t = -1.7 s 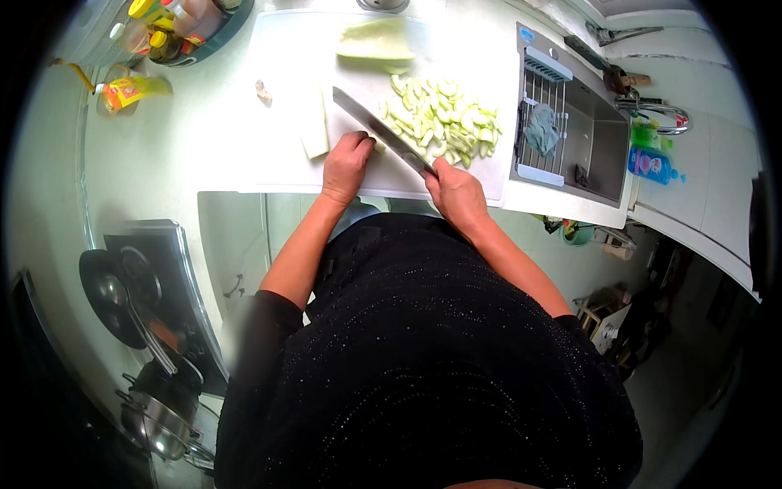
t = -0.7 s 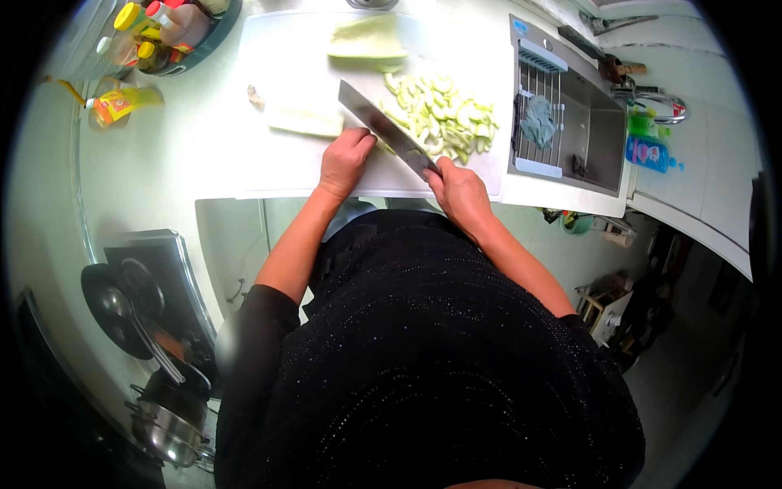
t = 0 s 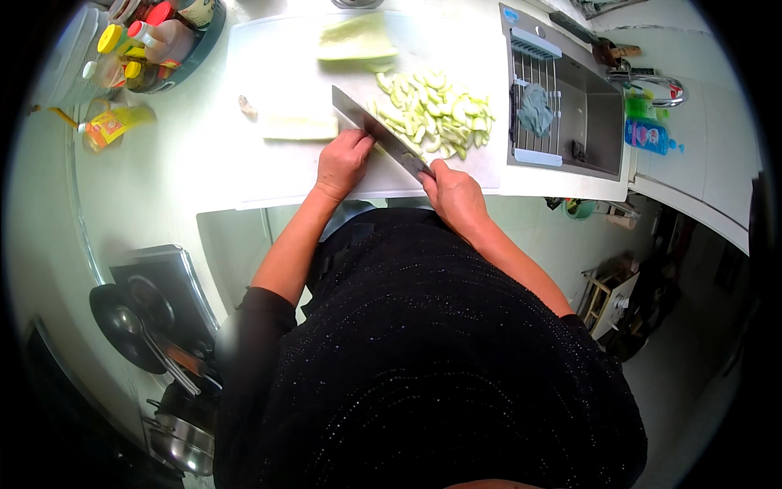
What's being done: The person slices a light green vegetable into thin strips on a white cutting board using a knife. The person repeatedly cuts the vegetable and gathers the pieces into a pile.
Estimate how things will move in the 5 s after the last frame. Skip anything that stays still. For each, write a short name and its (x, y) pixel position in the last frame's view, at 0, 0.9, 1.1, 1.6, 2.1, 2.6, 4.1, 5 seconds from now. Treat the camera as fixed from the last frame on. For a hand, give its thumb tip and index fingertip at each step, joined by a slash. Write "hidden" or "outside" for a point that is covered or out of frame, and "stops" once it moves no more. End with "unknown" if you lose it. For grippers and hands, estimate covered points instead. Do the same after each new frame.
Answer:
cleaver with wooden handle: (386, 137) (415, 130) (420, 136) (430, 134) (432, 132) (443, 136) (396, 133) (460, 106)
long light green vegetable strip: (301, 126) (301, 126) (301, 126) (301, 126) (301, 126) (301, 126) (312, 135) (312, 142)
pile of light green vegetable slices: (433, 114) (433, 114) (433, 114) (442, 101) (438, 98) (439, 104) (439, 104) (421, 108)
left hand: (365, 147)/(371, 142) (398, 127)/(406, 122) (409, 131)/(411, 129) (436, 130)/(444, 127) (405, 94)/(413, 104) (398, 94)/(412, 96) (301, 153)/(302, 127) (424, 109)/(428, 104)
right hand: (422, 177)/(436, 179) (442, 151)/(459, 142) (447, 150)/(459, 145) (459, 132)/(463, 132) (465, 140)/(470, 142) (488, 149)/(494, 151) (426, 174)/(430, 179) (463, 163)/(457, 171)

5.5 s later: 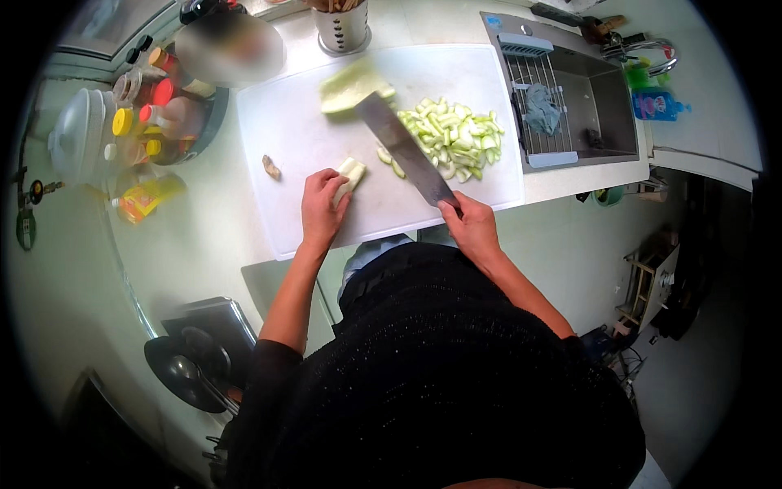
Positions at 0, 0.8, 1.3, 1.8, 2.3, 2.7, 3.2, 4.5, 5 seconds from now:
cleaver with wooden handle: (411, 154) (385, 192) (378, 177) (366, 178) (374, 184) (374, 186) (372, 187) (365, 191) (363, 190)
long light green vegetable strip: (345, 180) (355, 189) (364, 179) (361, 185) (360, 186) (361, 187) (360, 190) (356, 196) (355, 197)
left hand: (347, 194)/(344, 180) (359, 198)/(366, 185) (360, 196)/(367, 180) (361, 198)/(364, 184) (362, 197)/(365, 184) (361, 197)/(362, 187) (362, 196)/(360, 190) (355, 205)/(356, 195) (353, 205)/(353, 197)
right hand: (441, 206)/(443, 203) (432, 237)/(429, 222) (417, 210)/(425, 208) (407, 216)/(416, 213) (410, 220)/(421, 219) (413, 226)/(425, 226) (410, 226)/(423, 225) (401, 227)/(414, 227) (401, 227)/(413, 226)

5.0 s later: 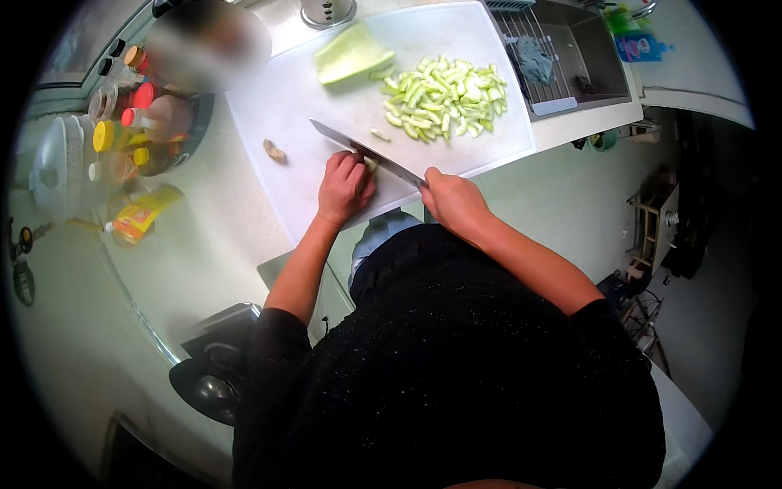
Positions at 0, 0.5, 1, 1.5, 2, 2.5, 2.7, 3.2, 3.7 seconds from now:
cleaver with wooden handle: (376, 158) (386, 137) (399, 138) (414, 145) (405, 140) (397, 137) (390, 138) (392, 138) (396, 147)
long light green vegetable strip: (369, 166) (378, 162) (388, 148) (391, 150) (389, 149) (390, 150) (390, 151) (389, 152) (387, 157)
left hand: (367, 177)/(366, 168) (374, 170)/(374, 155) (386, 158)/(388, 146) (387, 164)/(390, 147) (385, 163)/(388, 146) (386, 162)/(387, 148) (388, 161)/(387, 148) (387, 159)/(386, 149) (386, 167)/(385, 154)
right hand: (423, 190)/(434, 188) (431, 168)/(440, 161) (452, 169)/(461, 164) (466, 180)/(475, 173) (456, 170)/(466, 167) (448, 168)/(458, 164) (436, 165)/(446, 162) (440, 169)/(450, 165) (447, 175)/(457, 171)

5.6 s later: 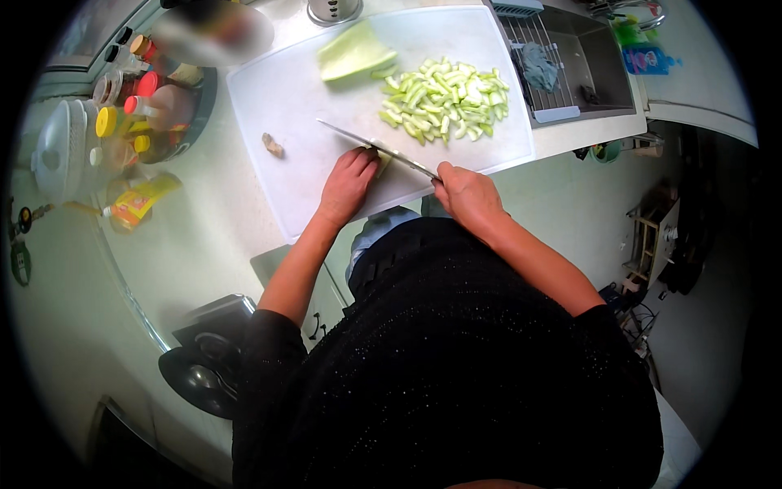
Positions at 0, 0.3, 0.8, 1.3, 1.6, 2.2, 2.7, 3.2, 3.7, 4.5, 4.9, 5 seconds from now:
cleaver with wooden handle: (386, 152) (371, 141) (365, 146) (396, 126) (404, 138) (398, 137) (396, 136) (382, 126) (380, 123) (390, 134) (365, 126) (368, 126)
long light green vegetable strip: (380, 164) (379, 163) (380, 166) (393, 145) (392, 148) (392, 149) (392, 148) (390, 146) (390, 148) (391, 151) (391, 151) hidden
left hand: (370, 175)/(377, 160) (368, 174)/(374, 161) (367, 177)/(374, 162) (380, 157)/(388, 143) (380, 159)/(388, 146) (380, 160)/(388, 146) (379, 159)/(385, 147) stops
right hand: (435, 185)/(445, 181) (418, 174)/(426, 171) (412, 175)/(423, 172) (443, 160)/(452, 156) (455, 168)/(463, 163) (447, 165)/(457, 161) (443, 165)/(454, 160) (431, 159)/(440, 155) (426, 156)/(438, 153) (437, 163)/(448, 160) (411, 157)/(422, 153) (414, 155)/(426, 150)

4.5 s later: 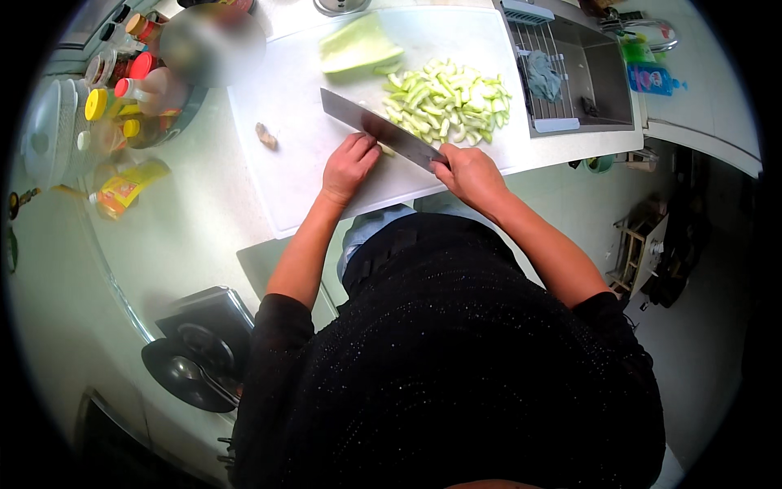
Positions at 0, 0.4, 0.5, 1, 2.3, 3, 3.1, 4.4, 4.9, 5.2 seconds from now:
cleaver with wooden handle: (387, 133) (362, 123) (365, 124) (420, 125) (448, 129) (434, 158) (428, 163) (409, 117) (375, 141) (369, 147)
large light green vegetable chunk: (359, 45) (359, 45) (359, 45) (359, 45) (359, 45) (352, 47) (349, 47) (349, 146) stops
pile of light green vegetable slices: (446, 101) (446, 101) (446, 101) (457, 103) (610, 133) (610, 133) (610, 133) (459, 100) (440, 100) (440, 100)
left hand: (370, 157)/(376, 148) (370, 155)/(375, 148) (371, 153)/(375, 146) (369, 140)/(383, 132) (410, 99)/(426, 98) (316, 53)/(318, 36) (310, 50)/(311, 34) (350, 165)/(348, 168) (351, 161)/(355, 167) (352, 169)/(347, 170)
right hand: (433, 167)/(445, 164) (407, 158)/(419, 155) (410, 156)/(422, 152) (466, 143)/(477, 138) (487, 124)/(493, 126) (481, 164)/(489, 153) (473, 172)/(480, 159) (450, 153)/(450, 144) (434, 165)/(429, 154) (427, 167)/(424, 158)

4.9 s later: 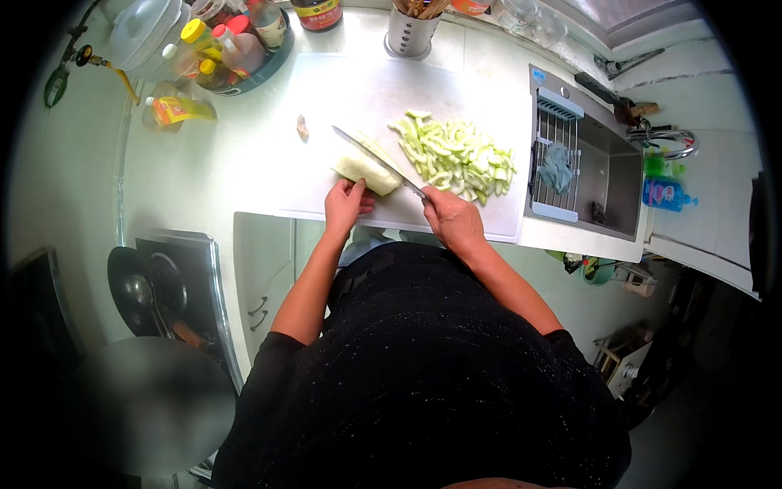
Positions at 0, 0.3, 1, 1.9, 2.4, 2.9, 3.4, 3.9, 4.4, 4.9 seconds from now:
cleaver with wooden handle: (386, 166) (380, 171) (383, 173) (381, 175) (382, 174) (366, 162) (352, 154) (393, 161) (402, 160) (400, 159)
left hand: (362, 180)/(363, 188) (360, 186)/(355, 186) (358, 189)/(361, 180) (357, 193)/(361, 183) (347, 193)/(350, 183) (344, 190)/(349, 179) (341, 195)/(346, 186) (345, 191)/(356, 171) (354, 188)/(358, 174) (357, 190)/(356, 183)
right hand: (427, 204)/(426, 194) (421, 206)/(421, 197) (424, 207)/(425, 200) (425, 210)/(429, 206) (426, 208)/(431, 203) (405, 196)/(412, 193) (394, 188)/(403, 186) (426, 195)/(434, 194) stops

